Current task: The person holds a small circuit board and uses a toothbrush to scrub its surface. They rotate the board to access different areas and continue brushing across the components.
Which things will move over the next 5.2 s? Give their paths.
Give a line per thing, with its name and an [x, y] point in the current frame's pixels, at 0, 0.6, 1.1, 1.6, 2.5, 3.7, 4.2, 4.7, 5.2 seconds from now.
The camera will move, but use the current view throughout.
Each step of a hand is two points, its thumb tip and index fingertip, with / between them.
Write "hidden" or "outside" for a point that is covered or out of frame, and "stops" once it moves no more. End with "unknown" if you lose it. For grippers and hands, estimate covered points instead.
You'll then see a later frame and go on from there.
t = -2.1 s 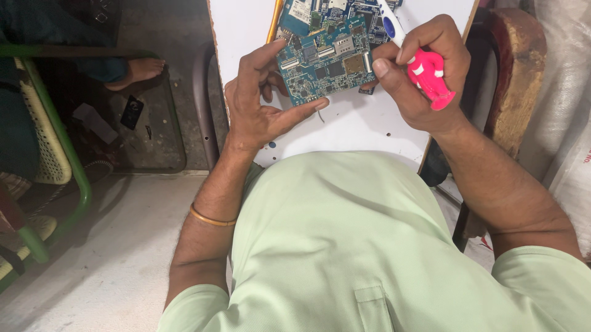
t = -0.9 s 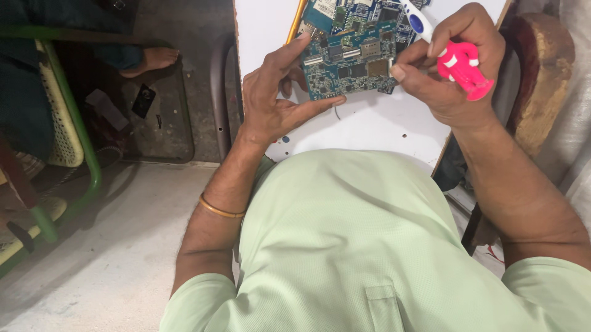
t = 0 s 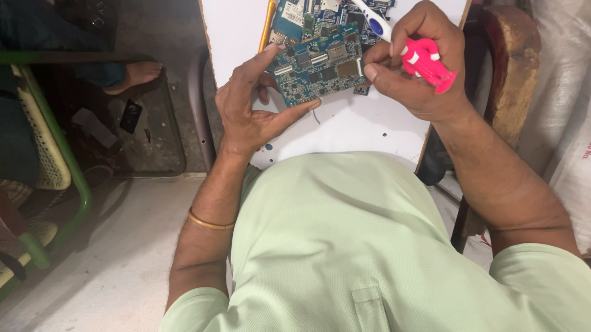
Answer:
pink and blue toothbrush: [392, 39] [390, 42] [391, 43] [390, 48] [389, 54] [399, 40] stops
left hand: [317, 105]/[274, 49] [316, 102]/[274, 49] [317, 108]/[273, 45] [279, 74]/[277, 54] [313, 74]/[299, 61] [314, 110]/[274, 51] stops
right hand: [371, 66]/[399, 54] [371, 63]/[395, 58] [365, 64]/[397, 58] [365, 67]/[392, 62] [362, 71]/[390, 65] [381, 50]/[404, 46] [378, 58]/[404, 50] [374, 58]/[404, 47] [373, 62]/[401, 48]

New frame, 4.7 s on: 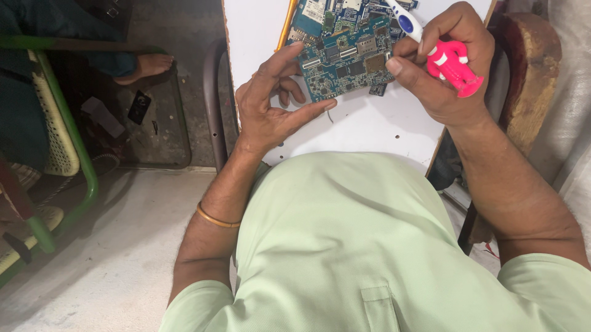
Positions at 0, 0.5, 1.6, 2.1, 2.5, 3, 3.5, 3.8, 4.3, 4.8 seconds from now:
small teal circuit board: [344, 62] [344, 60] [349, 66] [348, 64] [347, 63] [344, 64] [350, 65] [351, 73] [348, 61] [348, 69]
pink and blue toothbrush: [422, 40] [422, 41] [420, 41] [420, 42] [419, 41] [416, 38] [421, 34] [415, 49] [417, 37] [416, 48]
left hand: [331, 104]/[296, 46] [331, 104]/[294, 48] [333, 105]/[301, 49] [332, 105]/[299, 49] [332, 105]/[301, 49] [329, 110]/[297, 49] [335, 109]/[308, 46] [337, 116]/[311, 53] [334, 109]/[302, 42] [337, 114]/[310, 43]
right hand: [395, 57]/[427, 47] [394, 60]/[424, 48] [386, 77]/[427, 55] [389, 75]/[424, 55] [389, 70]/[425, 56] [383, 76]/[420, 53] [393, 53]/[419, 41] [389, 69]/[412, 61] [391, 59]/[414, 52] [389, 65]/[413, 60]

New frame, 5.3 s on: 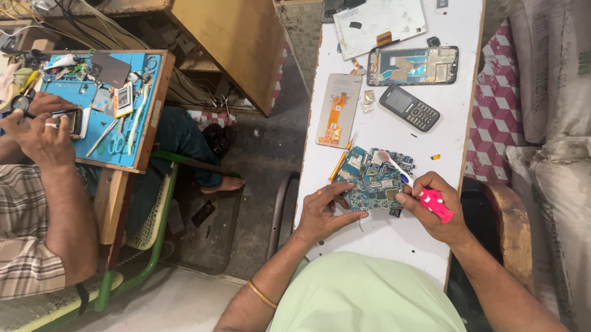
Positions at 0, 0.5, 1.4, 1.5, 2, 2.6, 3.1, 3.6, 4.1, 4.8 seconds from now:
pink and blue toothbrush: [415, 185] [415, 188] [411, 186] [409, 186] [408, 187] [406, 193] [406, 189] [410, 187] [404, 191] [401, 192]
left hand: [362, 217]/[351, 186] [356, 209]/[342, 177] [357, 207]/[349, 181] [357, 207]/[350, 182] [355, 204]/[337, 179] [340, 191]/[342, 188] [341, 192]/[344, 184] [355, 202]/[340, 178] [371, 219]/[364, 191] [367, 218]/[359, 190]
right hand: [398, 196]/[413, 194] [399, 201]/[414, 198] [397, 197]/[410, 193] [393, 195]/[410, 194] [390, 195]/[408, 195] [388, 200]/[405, 201] [391, 196]/[407, 196] [394, 196]/[411, 196] [389, 202]/[405, 201] [387, 203]/[402, 200]

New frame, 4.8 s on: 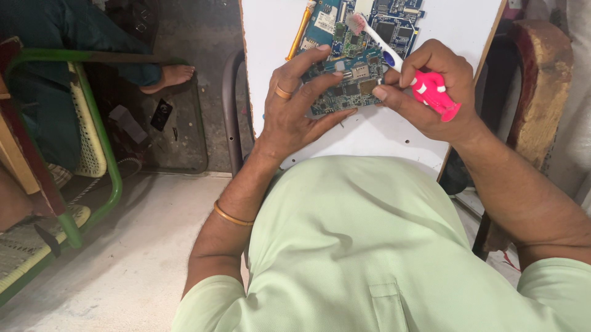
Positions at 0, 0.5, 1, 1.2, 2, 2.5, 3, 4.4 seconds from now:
small teal circuit board: [348, 85] [350, 83] [350, 83] [351, 84] [351, 82] [366, 93] [364, 89] [245, 67]
pink and blue toothbrush: [405, 70] [402, 74] [401, 72] [403, 73] [413, 64] [412, 57] [419, 58] [393, 74]
left hand: [354, 116]/[340, 79] [350, 111]/[341, 87] [348, 111]/[343, 76] [350, 113]/[350, 82] [348, 118]/[318, 59] [357, 119]/[341, 87] [355, 123]/[330, 65] [208, 84]/[240, 30]
right hand: [382, 91]/[406, 83] [379, 92]/[402, 87] [380, 91]/[404, 85] [382, 90]/[404, 85] [391, 82]/[417, 75] [380, 88]/[415, 71] [386, 92]/[423, 72] [367, 112]/[374, 85]

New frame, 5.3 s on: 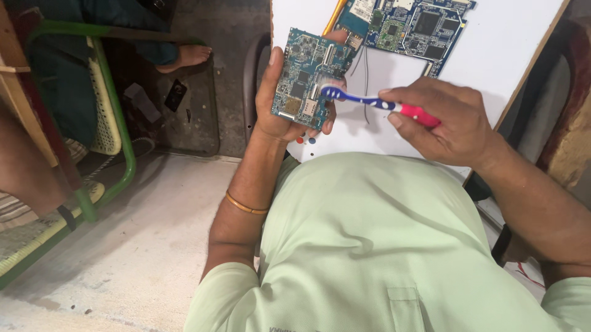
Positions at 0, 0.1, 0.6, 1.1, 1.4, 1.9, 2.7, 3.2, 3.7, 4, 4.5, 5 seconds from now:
small teal circuit board: [310, 78] [313, 78] [319, 82] [318, 84] [323, 84] [321, 86] [317, 68] [320, 73] [324, 80] [325, 80] [317, 81] [293, 59]
pink and blue toothbrush: [380, 102] [386, 94] [381, 101] [375, 107] [378, 104] [396, 77] [396, 74] [382, 96] [376, 93] [379, 89] [352, 136] [384, 101]
left hand: [271, 50]/[340, 36] [280, 49]/[346, 40] [292, 54]/[352, 44] [295, 56]/[353, 48] [298, 55]/[355, 52] [295, 57]/[353, 56] [277, 49]/[343, 39] [280, 64]/[336, 39] [281, 73]/[343, 36] [278, 75]/[345, 39] [273, 83]/[332, 34] [258, 70]/[310, 38]
right hand: [392, 117]/[386, 96] [395, 105]/[394, 85] [396, 108]/[388, 100] [399, 113]/[384, 106] [398, 113]/[385, 104] [403, 92]/[394, 83] [417, 86]/[410, 72] [394, 100]/[382, 86] [396, 103]/[395, 101] [395, 93]/[397, 95] [374, 142]/[356, 134] [402, 105]/[391, 94]

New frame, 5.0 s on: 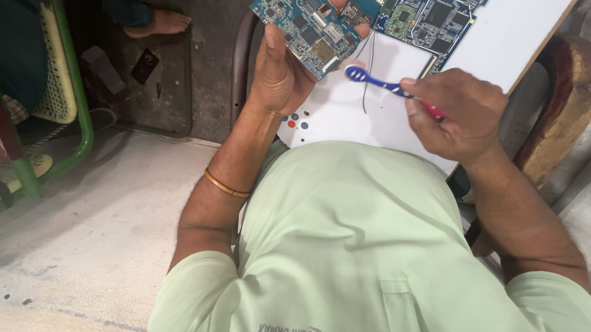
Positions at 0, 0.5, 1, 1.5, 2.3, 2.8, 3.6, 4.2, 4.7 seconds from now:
small teal circuit board: [307, 30] [323, 27] [328, 25] [328, 24] [370, 62] [372, 61] [340, 37] [334, 30] [341, 32]
pink and blue toothbrush: [397, 89] [421, 62] [424, 60] [443, 54] [433, 52] [455, 44] [435, 70] [446, 70] [425, 79]
left hand: [268, 37]/[327, 9] [310, 63]/outside [329, 67]/outside [332, 66]/outside [367, 107]/[353, 27] [374, 103]/[357, 25] [347, 87]/outside [340, 75]/outside [348, 81]/outside
right hand: [413, 96]/[407, 82] [427, 74]/[430, 54] [430, 76]/[431, 55] [440, 69]/[440, 50] [434, 83]/[420, 79] [438, 80]/[441, 74] [439, 83]/[443, 55] [446, 79]/[449, 52] [427, 88]/[426, 67]

